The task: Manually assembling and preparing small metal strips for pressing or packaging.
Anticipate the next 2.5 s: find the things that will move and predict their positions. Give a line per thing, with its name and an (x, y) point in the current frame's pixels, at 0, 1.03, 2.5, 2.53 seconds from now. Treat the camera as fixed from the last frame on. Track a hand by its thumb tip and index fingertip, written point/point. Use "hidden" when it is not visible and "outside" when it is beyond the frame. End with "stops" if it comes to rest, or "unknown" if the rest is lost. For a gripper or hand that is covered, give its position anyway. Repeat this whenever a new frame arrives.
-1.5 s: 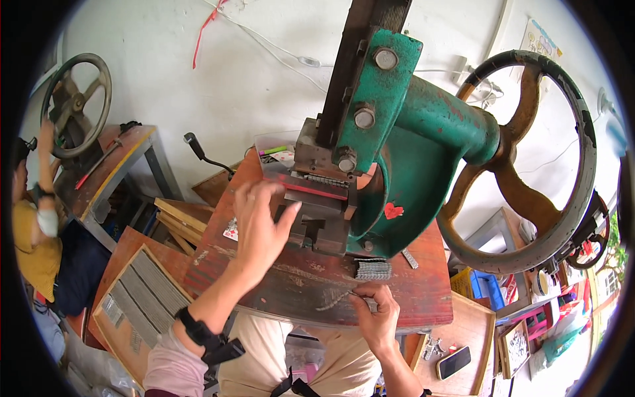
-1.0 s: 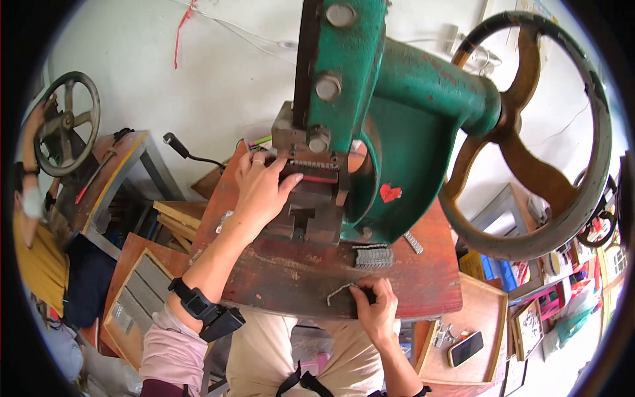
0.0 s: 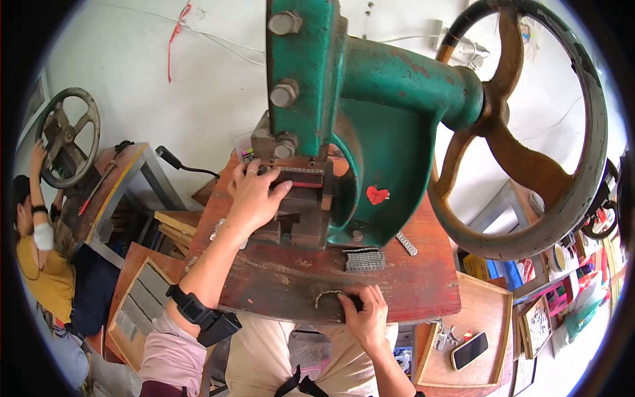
single metal link strip: (328, 294) (349, 249) hidden hidden
right hand: (344, 295)/(349, 293) (349, 248)/(350, 239) (352, 272)/(355, 260) (362, 276)/(364, 266)

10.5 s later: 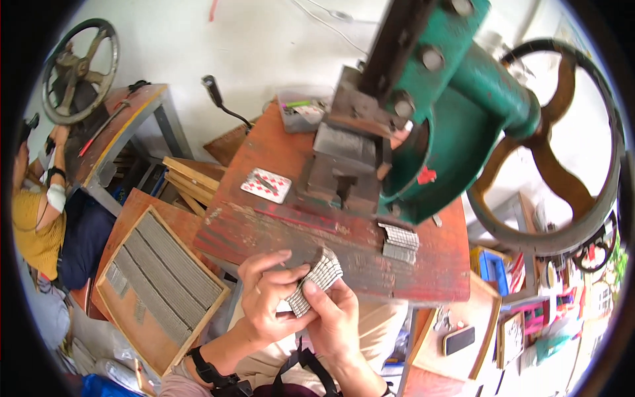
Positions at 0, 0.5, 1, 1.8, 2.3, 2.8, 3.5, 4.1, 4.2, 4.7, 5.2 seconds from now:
bundle of metal link strips: (315, 282) (335, 301) (349, 300) (348, 259) (359, 263) (356, 263) (350, 261) stops
left hand: (310, 294)/(292, 284) (333, 309)/(321, 304) (342, 314)/(329, 305) (319, 266)/(335, 252) (335, 282)/(352, 268) (335, 280)/(348, 263) (328, 272)/(337, 245) (331, 274)/(337, 242) (333, 275)/(337, 244) (333, 274)/(336, 245) (335, 274)/(350, 249)
right hand: (311, 288)/(311, 271) (360, 277)/(351, 265) (335, 303)/(378, 263) (345, 273)/(356, 241) (359, 275)/(366, 248) (357, 276)/(368, 249) (359, 275)/(369, 248) (334, 290)/(339, 262) (343, 292)/(350, 264) (342, 293)/(349, 265) (360, 276)/(383, 239)

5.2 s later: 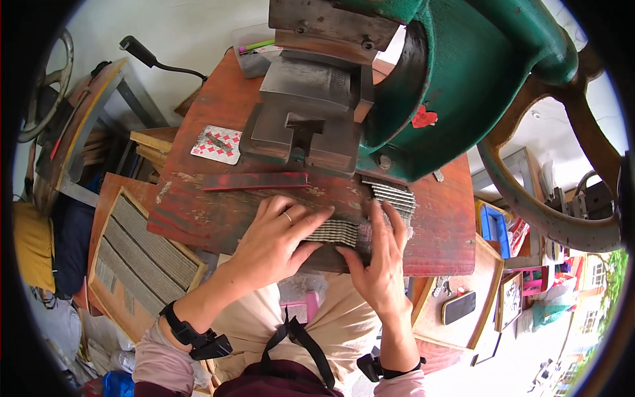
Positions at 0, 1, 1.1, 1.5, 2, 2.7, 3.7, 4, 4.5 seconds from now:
playing card: (217, 144) (217, 144) (217, 144) (231, 146) (202, 136) (271, 291) (323, 307) (385, 288) (353, 296)
left hand: (313, 246)/(330, 215) (326, 249)/(338, 223) (327, 250)/(336, 224) (227, 155)/(226, 127) (184, 115)/(192, 123) (270, 286)/(266, 272) (304, 308)/(296, 304) (320, 294)/(326, 279) (328, 303)/(326, 300)
right hand: (346, 247)/(373, 202) (344, 250)/(363, 209) (344, 251)/(364, 209) (351, 245)/(372, 214) (378, 241)/(385, 229) (293, 301)/(295, 290) (328, 307)/(323, 299) (389, 294)/(390, 286) (357, 296)/(357, 288)

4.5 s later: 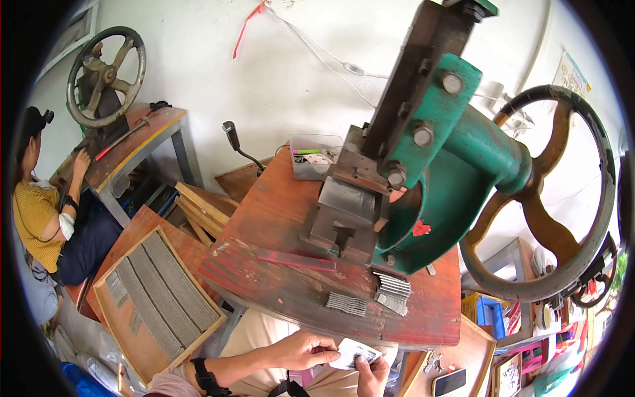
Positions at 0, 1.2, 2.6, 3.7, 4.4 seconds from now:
playing card: (355, 355) (316, 340) (342, 327) (357, 339) (360, 342)
left hand: (336, 357)/(334, 356) (306, 338)/(303, 341) (324, 325)/(323, 323) (338, 332)/(340, 331) (349, 336)/(353, 341)
right hand: (357, 358)/(358, 352) (331, 350)/(331, 340) (365, 344)/(356, 339) (360, 350)/(360, 347) (380, 350)/(378, 350)

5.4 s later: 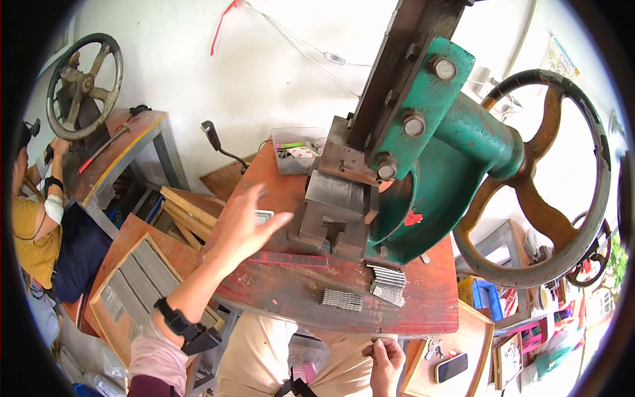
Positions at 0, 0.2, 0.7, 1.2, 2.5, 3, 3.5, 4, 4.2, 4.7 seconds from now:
bundle of metal link strips: (342, 299) (342, 299) (342, 299) (342, 299) (342, 299) (342, 299) (342, 299) (336, 298) (328, 295) hidden
left hand: (281, 219)/(256, 184) (338, 214)/(309, 158) (340, 210)/(311, 159) (345, 210)/(307, 162) (341, 211)/(290, 177) (339, 211)/(288, 175) (330, 214)/(294, 162) (330, 311)/(339, 273) (322, 303)/(335, 279) (314, 297)/(324, 268)
right hand: (376, 341)/(370, 342) (384, 329)/(384, 324) (336, 212)/(360, 196) (346, 209)/(361, 188) (402, 294)/(401, 288) (402, 294)/(399, 289) (414, 292)/(404, 291) (361, 320)/(367, 301) (329, 326)/(339, 298) (325, 308)/(338, 285)

